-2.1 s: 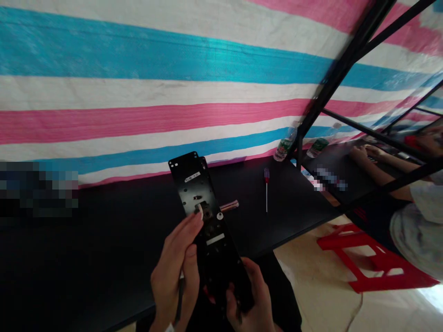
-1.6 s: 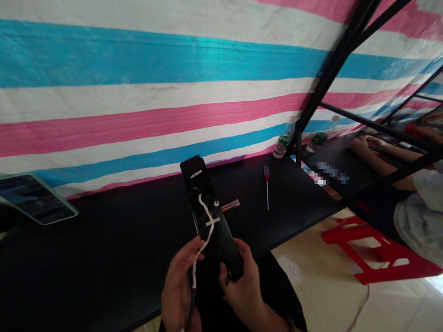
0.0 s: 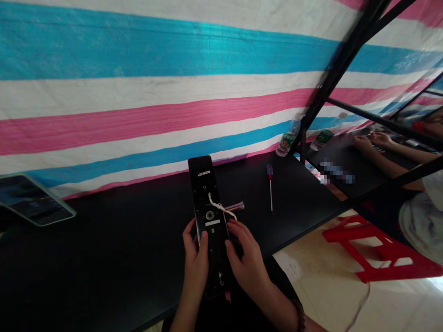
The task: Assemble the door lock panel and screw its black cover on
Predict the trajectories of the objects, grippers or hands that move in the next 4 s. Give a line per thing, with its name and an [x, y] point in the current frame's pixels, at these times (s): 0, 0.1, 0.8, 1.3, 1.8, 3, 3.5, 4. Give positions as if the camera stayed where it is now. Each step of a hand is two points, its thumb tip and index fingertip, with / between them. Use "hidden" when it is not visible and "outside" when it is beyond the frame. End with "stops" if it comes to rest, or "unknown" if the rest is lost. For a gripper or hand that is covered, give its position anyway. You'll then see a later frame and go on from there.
screwdriver with red and clear handle: [271, 184] [271, 184] [271, 184] [270, 181] [284, 178] [274, 236] [239, 257] [264, 155]
small screw: hidden hidden hidden hidden hidden [216, 259] [210, 257] [210, 168]
left hand: [204, 229]/[196, 220] [205, 230]/[195, 218] [145, 229]/[142, 224] [147, 223]/[146, 224] [138, 233]/[136, 233] [216, 261]/[213, 264] [206, 260]/[207, 257] [208, 235]/[200, 218]
right hand: [229, 244]/[225, 225] [226, 238]/[223, 217] [263, 191]/[268, 190] [268, 190]/[269, 192] [281, 186]/[282, 190] [256, 236]/[248, 239] [245, 236]/[243, 237] [233, 155]/[230, 163]

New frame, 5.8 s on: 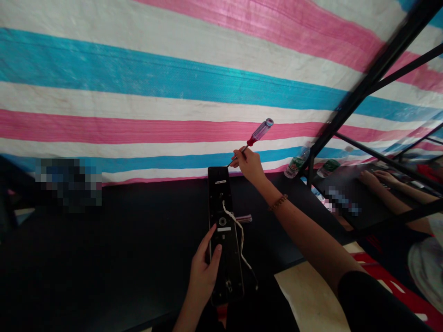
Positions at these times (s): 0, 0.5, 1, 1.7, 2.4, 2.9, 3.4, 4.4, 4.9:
screwdriver with red and clear handle: [251, 141] [253, 149] [257, 148] [284, 189] [311, 224] [312, 232] [263, 149] [241, 145] [236, 146]
small screw: [227, 167] [227, 168] [227, 167] [230, 213] [228, 230] [225, 223] [233, 170] hidden hidden
left hand: [219, 243]/[216, 228] [219, 243]/[216, 228] [219, 244]/[216, 228] [225, 217]/[222, 210] [225, 232]/[224, 229] [225, 232]/[225, 228] [217, 243]/[209, 226] stops
right hand: [233, 149]/[235, 157] [234, 154]/[235, 162] [238, 151]/[238, 159] [272, 186]/[262, 198] [281, 222]/[270, 226] [273, 226]/[262, 225] [244, 153]/[242, 162] [225, 154]/[229, 160] [222, 158]/[225, 161]

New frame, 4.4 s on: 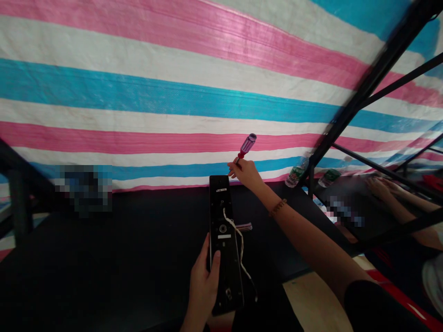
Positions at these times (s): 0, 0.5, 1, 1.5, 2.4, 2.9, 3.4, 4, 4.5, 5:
screwdriver with red and clear handle: [242, 155] [236, 156] [240, 153] [241, 154] [234, 152] [239, 156] [274, 202] [274, 210] stops
left hand: [217, 251]/[210, 235] [217, 252]/[210, 235] [217, 251]/[210, 235] [217, 251]/[210, 235] [218, 252]/[210, 235] [218, 252]/[210, 235] [168, 231]/[166, 223] [170, 225]/[171, 224] [154, 216]/[153, 217] [118, 204]/[118, 206]
right hand: [226, 163]/[230, 169] [224, 167]/[226, 170] [227, 164]/[229, 167] [229, 166]/[229, 167] [227, 164]/[230, 159] [225, 164]/[231, 169] [265, 193]/[260, 195] [266, 199]/[262, 200] stops

